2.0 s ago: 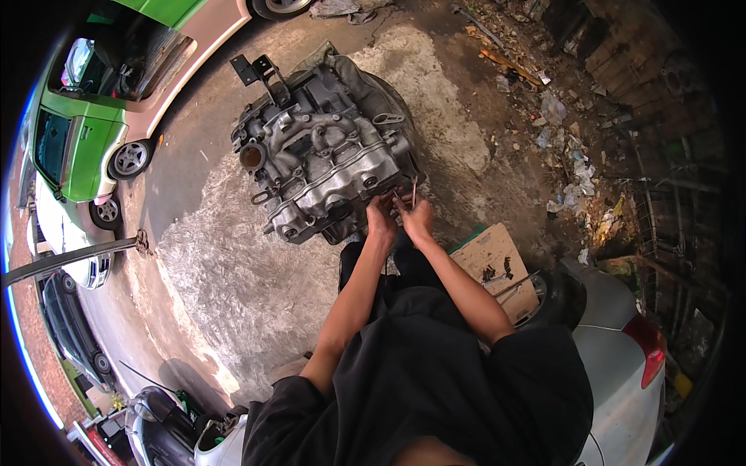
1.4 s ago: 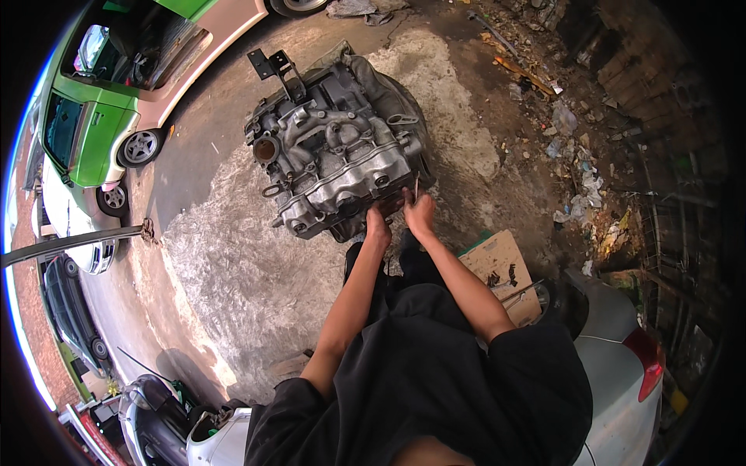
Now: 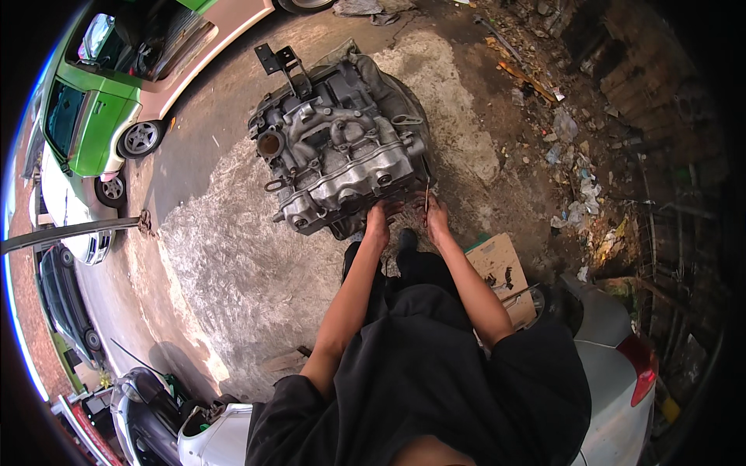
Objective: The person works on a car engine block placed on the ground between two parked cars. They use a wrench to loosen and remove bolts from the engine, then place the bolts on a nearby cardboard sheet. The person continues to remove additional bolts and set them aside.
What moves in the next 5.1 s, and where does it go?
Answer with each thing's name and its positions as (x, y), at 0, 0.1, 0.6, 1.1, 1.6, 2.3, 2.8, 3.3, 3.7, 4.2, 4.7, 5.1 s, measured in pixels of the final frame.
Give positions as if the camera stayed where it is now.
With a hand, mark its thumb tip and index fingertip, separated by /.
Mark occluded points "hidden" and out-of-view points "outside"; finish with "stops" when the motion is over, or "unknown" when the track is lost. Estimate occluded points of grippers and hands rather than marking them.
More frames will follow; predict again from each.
small metal wrench: (427, 200) (431, 200) (432, 197) (418, 207) (409, 216) (411, 210) (388, 211) (408, 223) (415, 215) (416, 210) (413, 210) (387, 213)
left hand: (384, 199)/(397, 198) (390, 200)/(403, 199) (399, 194)/(405, 185) (393, 178)/(413, 165) (397, 179)/(415, 166) stops
right hand: (426, 192)/(415, 194) (430, 194)/(421, 195) (427, 201)/(425, 197) (415, 205)/(416, 204) (412, 208)/(409, 208) (414, 202)/(411, 202) (406, 203)/(400, 198) (415, 210)/(412, 213) (415, 204)/(414, 207) (413, 201)/(413, 202) (413, 200)/(411, 201) (405, 202)/(389, 205)

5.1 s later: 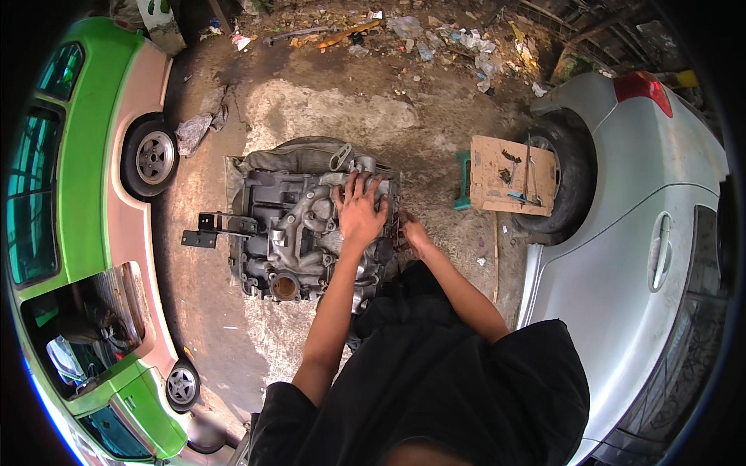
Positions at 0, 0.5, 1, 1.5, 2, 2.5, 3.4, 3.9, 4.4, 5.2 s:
small metal wrench: (400, 226) (416, 224) (414, 216) (412, 212) (414, 200) (410, 186) (418, 215) (419, 195) (413, 191) (411, 193)
right hand: (401, 205)/(393, 220) (414, 211)/(408, 217) (411, 209)/(407, 212) (407, 206)/(404, 210) (406, 199)/(404, 201) (405, 188)/(405, 187) (418, 202)/(411, 204) (410, 196)/(411, 197) (407, 194)/(409, 191) (401, 196)/(402, 197)

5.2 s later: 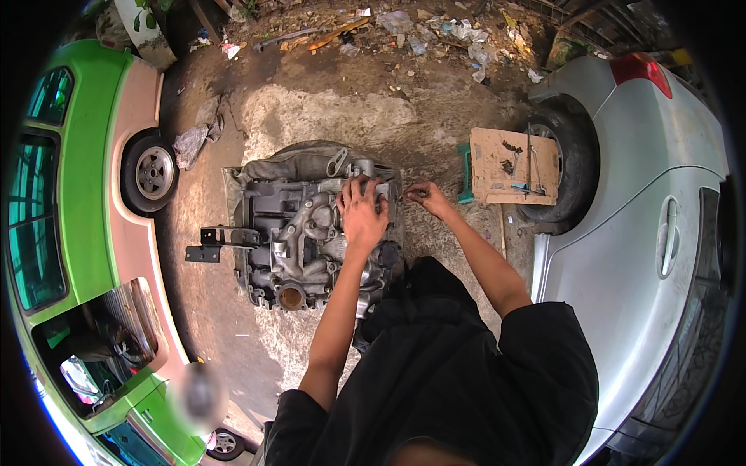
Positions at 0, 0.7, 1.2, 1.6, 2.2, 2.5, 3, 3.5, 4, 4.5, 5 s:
small metal wrench: (413, 192) (420, 197) (414, 196) (413, 194) (405, 226) (420, 217) (420, 203) (417, 200) (415, 192) (414, 197) (417, 209)
right hand: (403, 196)/(404, 197) (409, 197)/(408, 200) (406, 197)/(406, 199) (403, 195)/(403, 196) (405, 204)/(398, 207) (418, 202)/(412, 208) (410, 197)/(410, 204) stops

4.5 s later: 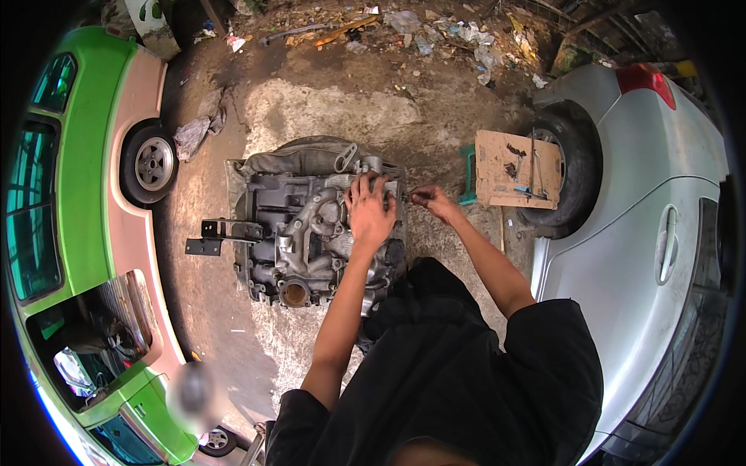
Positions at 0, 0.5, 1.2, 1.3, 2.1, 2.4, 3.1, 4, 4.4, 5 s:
small metal wrench: (418, 196) (421, 208) (417, 204) (416, 207) (429, 206) (429, 197) (419, 192) (433, 207) (426, 197) (423, 192)
right hand: (407, 196)/(406, 197) (412, 199)/(410, 203) (408, 202)/(408, 205) (408, 204)/(407, 208) (422, 199)/(420, 198) (418, 199)/(419, 197) (412, 194)/(412, 194) (428, 192)/(421, 202) (419, 193)/(418, 196) (414, 194)/(415, 195)

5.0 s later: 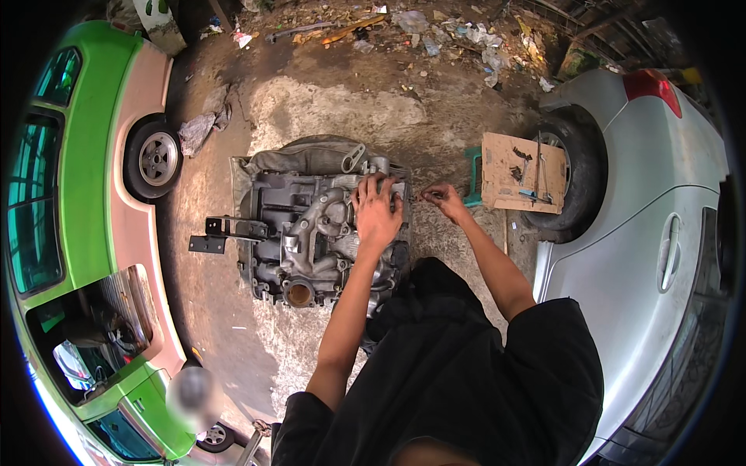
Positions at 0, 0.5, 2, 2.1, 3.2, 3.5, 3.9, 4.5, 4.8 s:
small metal wrench: (429, 193) (423, 204) (428, 194) (428, 193) (431, 211) (436, 204) (431, 194) (424, 193) (419, 214)
right hand: (420, 196)/(420, 196) (414, 200)/(412, 203) (419, 196)/(418, 194) (418, 194)/(416, 194) (432, 199)/(429, 204) (428, 202)/(426, 199) (423, 198)/(422, 196) (417, 199)/(417, 196) (415, 211)/(411, 212)

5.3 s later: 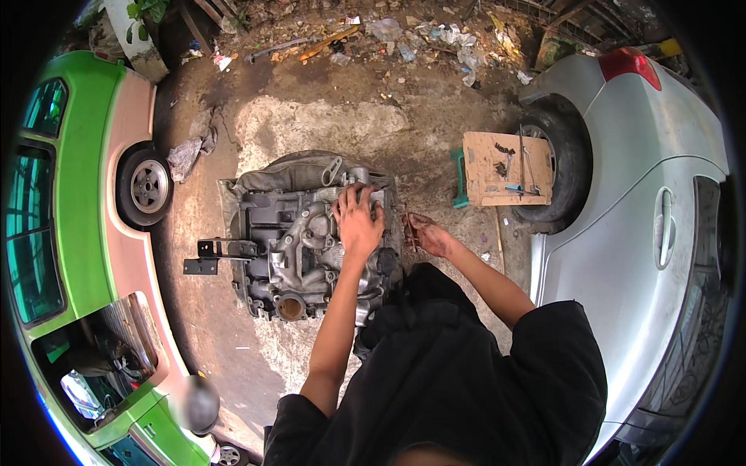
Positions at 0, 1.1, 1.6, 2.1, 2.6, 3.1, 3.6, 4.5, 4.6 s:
small metal wrench: (411, 231) (407, 205) (401, 239) (414, 210) (420, 201) (412, 193) (409, 196) (418, 206) (416, 206)
right hand: (409, 215)/(404, 223) (400, 203)/(399, 207) (396, 213)/(393, 231) (415, 209)/(414, 213) (412, 205)/(412, 203) (403, 200)/(405, 197) (404, 198)/(403, 195) (415, 200)/(408, 205) (413, 202)/(410, 206)

